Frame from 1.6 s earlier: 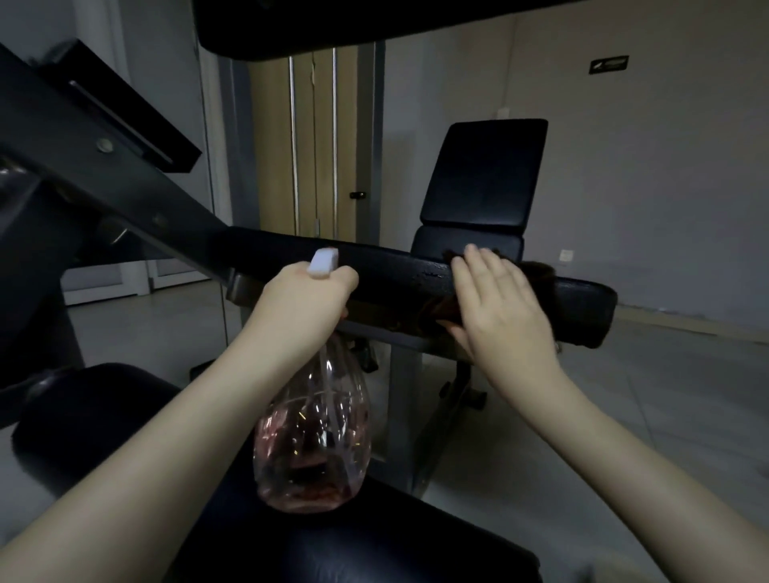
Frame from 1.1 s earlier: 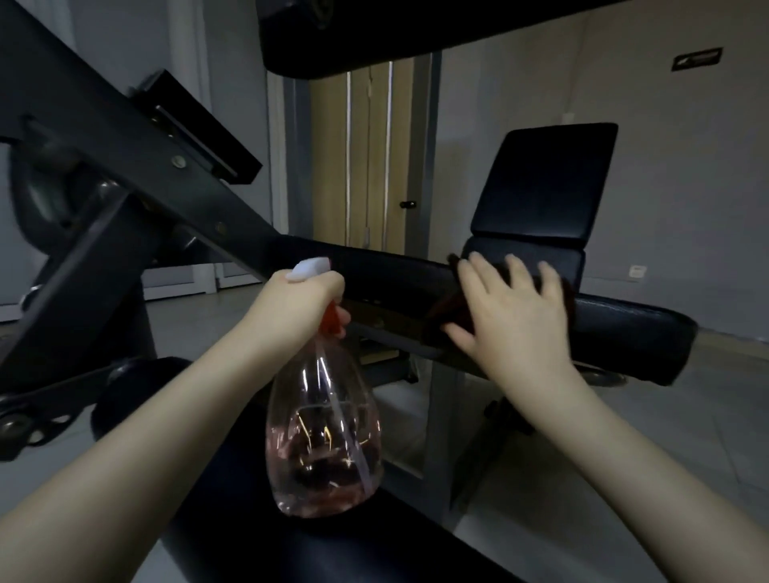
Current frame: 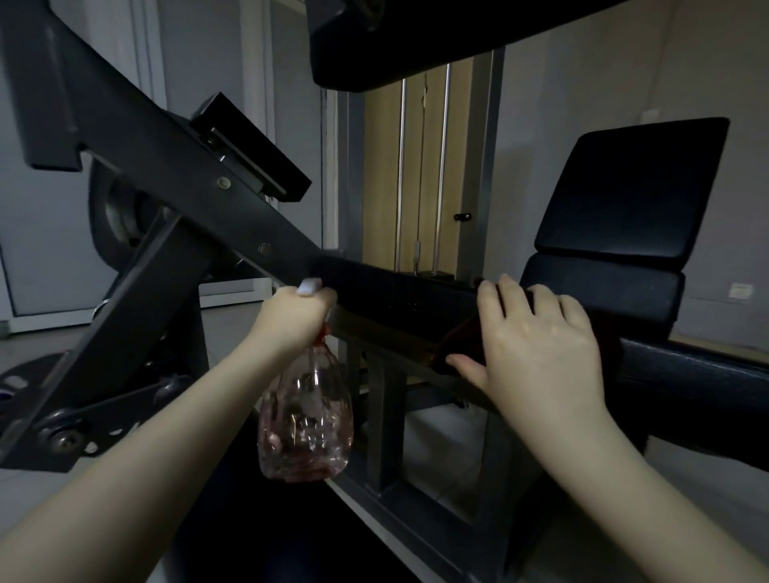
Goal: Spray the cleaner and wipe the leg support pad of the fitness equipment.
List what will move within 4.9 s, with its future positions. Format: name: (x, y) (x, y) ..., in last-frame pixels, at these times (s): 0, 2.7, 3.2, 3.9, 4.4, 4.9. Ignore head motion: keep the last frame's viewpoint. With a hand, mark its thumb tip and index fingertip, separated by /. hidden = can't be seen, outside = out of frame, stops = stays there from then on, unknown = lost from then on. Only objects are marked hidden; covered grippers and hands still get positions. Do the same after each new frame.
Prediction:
clear pink spray bottle: (305, 394) (261, 404) outside outside outside hidden
dark brown cloth: (517, 337) (345, 352) (317, 468) (322, 461) (306, 494) (307, 522)
left hand: (332, 288)/(336, 309) (292, 291)/(289, 313) (190, 409)/(198, 418) (88, 475)/(122, 469) outside outside
right hand: (460, 366)/(507, 298) (337, 359)/(319, 337) (287, 459)/(289, 458) (300, 476)/(326, 445) (294, 514)/(308, 484) (290, 544)/(309, 497)

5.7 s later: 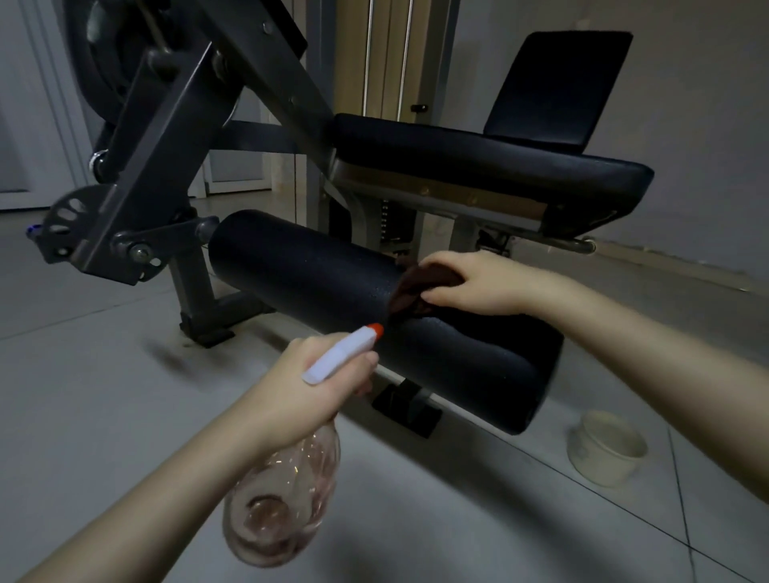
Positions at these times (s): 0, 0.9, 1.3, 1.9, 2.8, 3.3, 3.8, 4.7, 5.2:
clear pink spray bottle: (292, 463) (345, 445) (342, 443) (332, 432) (284, 368) (284, 374) (277, 377) (258, 338) (262, 339)
dark brown cloth: (423, 290) (446, 306) (500, 344) (389, 289) (432, 294) (353, 252) (342, 250) (265, 215) (249, 202)
left hand: (378, 350)/(361, 381) (384, 336)/(380, 348) (385, 336)/(378, 349) (369, 328)/(363, 341) (310, 267)/(304, 292) (296, 278)/(299, 298) (291, 284)/(291, 305) (267, 257)/(274, 272) (272, 265)/(273, 286)
right hand: (421, 290)/(414, 271) (447, 301)/(433, 273) (510, 387)/(491, 329) (381, 279)/(387, 256) (429, 302)/(412, 275) (346, 245)/(344, 242) (331, 237)/(329, 230) (262, 207)/(279, 211) (249, 195)/(263, 199)

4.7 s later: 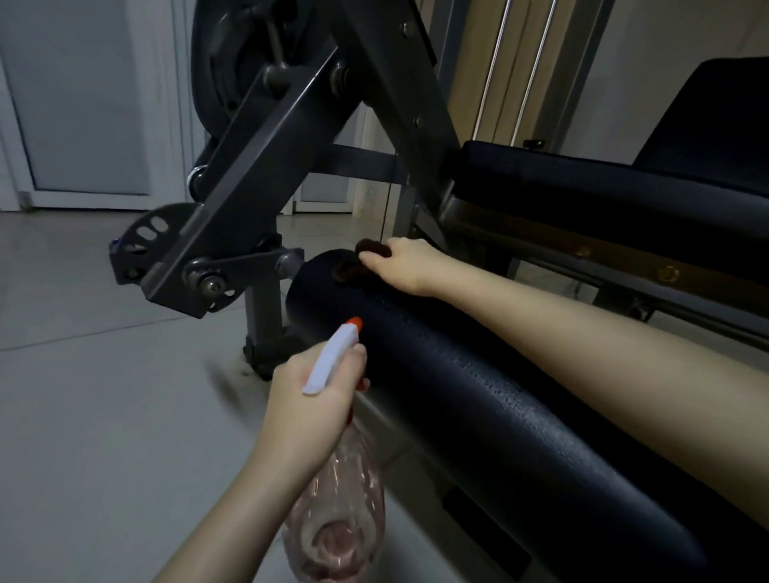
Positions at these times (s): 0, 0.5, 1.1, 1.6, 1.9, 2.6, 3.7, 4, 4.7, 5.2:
clear pink spray bottle: (335, 475) (340, 468) (341, 490) (327, 498) (326, 495) (336, 497) (355, 515) (347, 548) (360, 533) outside
dark brown cloth: (362, 261) (343, 240) (338, 279) (436, 328) (461, 314) (325, 255) (448, 318) (532, 366) (594, 408) outside
left hand: (365, 335)/(375, 366) (371, 350)/(364, 374) (370, 357)/(362, 382) (361, 363)/(362, 375) (368, 361)/(367, 384) (378, 356)/(375, 371) (388, 375)/(394, 344) (413, 389)/(430, 398) (410, 407)/(420, 416) (530, 494)/(524, 493)
right hand: (361, 251)/(379, 257) (346, 233)/(360, 238) (338, 281)/(323, 266) (441, 343)/(414, 314) (460, 320)/(448, 315) (326, 256)/(323, 244) (446, 326)/(435, 306) (532, 373)/(513, 356) (595, 413)/(558, 368) outside/(764, 497)

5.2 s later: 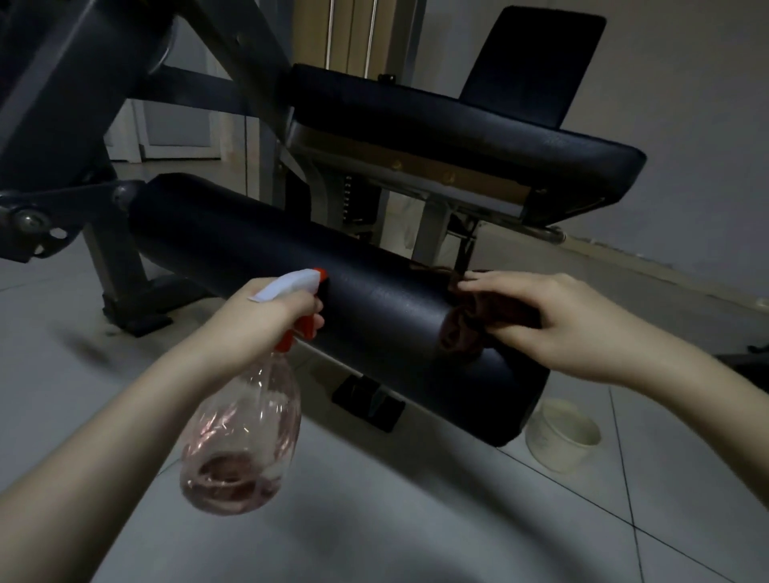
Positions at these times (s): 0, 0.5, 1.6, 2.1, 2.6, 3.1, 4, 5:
clear pink spray bottle: (249, 409) (253, 465) (201, 463) (165, 400) (148, 386) (223, 387) (230, 406) (233, 399)
dark brown cloth: (481, 315) (507, 328) (435, 293) (361, 266) (357, 265) (412, 297) (479, 324) (392, 303)
left hand: (322, 307)/(327, 315) (350, 387)/(363, 360) (267, 328)/(265, 357) (175, 274)/(194, 264) (150, 269)/(168, 275) (234, 279)/(245, 296) (251, 285)/(254, 304) (254, 280)/(249, 312)
right hand: (481, 325)/(446, 280) (515, 339)/(477, 296) (439, 287)/(427, 256) (362, 252)/(370, 233) (359, 250)/(371, 231) (416, 294)/(395, 250) (482, 320)/(460, 293) (394, 350)/(381, 291)

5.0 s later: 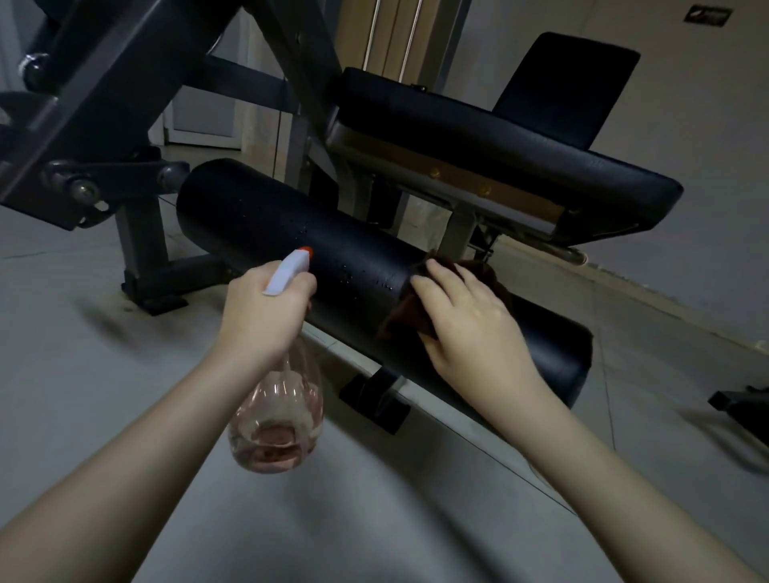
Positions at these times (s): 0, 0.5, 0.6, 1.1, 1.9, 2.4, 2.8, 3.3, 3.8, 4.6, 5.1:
clear pink spray bottle: (278, 379) (283, 369) (289, 365) (291, 364) (287, 350) (259, 337) (255, 336) (243, 335) (244, 331) (248, 343) (243, 334)
dark brown cloth: (433, 303) (500, 288) (511, 293) (371, 242) (364, 253) (294, 217) (294, 208) (258, 189) (203, 152) (307, 226) (338, 193)
left hand: (308, 268)/(297, 297) (313, 265)/(308, 278) (317, 261)/(313, 276) (322, 257)/(317, 272) (293, 238)/(297, 259) (258, 240)/(259, 244) (259, 245)/(266, 254) (255, 260)/(258, 257) (254, 257)/(247, 252) (252, 254)/(248, 257) (260, 248)/(260, 245)
right hand: (430, 349)/(423, 291) (504, 291)/(497, 266) (516, 297)/(508, 262) (366, 231)/(370, 211) (361, 251)/(358, 219) (277, 215)/(292, 188) (285, 212)/(286, 183) (249, 184)/(254, 166) (201, 145)/(208, 137) (308, 228)/(301, 194) (328, 192)/(326, 196)

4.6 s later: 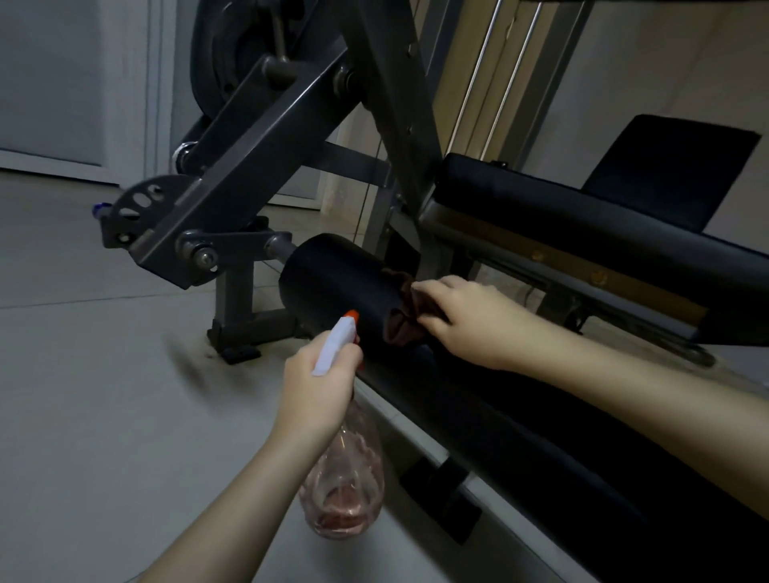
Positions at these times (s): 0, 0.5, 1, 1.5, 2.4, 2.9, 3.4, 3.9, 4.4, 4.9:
clear pink spray bottle: (342, 442) (345, 438) (355, 429) (350, 435) (376, 446) (403, 506) (424, 520) (427, 516) (425, 494) (426, 490)
dark brown cloth: (410, 311) (439, 276) (317, 233) (381, 280) (472, 333) (542, 392) (624, 484) (703, 495) (708, 424) (720, 489)
left hand: (355, 339)/(355, 346) (371, 339)/(373, 337) (375, 340)/(369, 336) (375, 341)/(376, 338) (405, 325)/(400, 334) (455, 381)/(445, 392) (473, 388)/(459, 404) (472, 382)/(470, 393) (472, 373)/(456, 372) (468, 363)/(456, 384)
right hand: (413, 314)/(406, 277) (431, 276)/(424, 277) (314, 230)/(316, 215) (382, 282)/(365, 253) (474, 331)/(452, 307) (529, 384)/(515, 332) (626, 490)/(617, 443) (700, 455)/(692, 434) (694, 401)/(680, 430) (719, 471)/(709, 408)

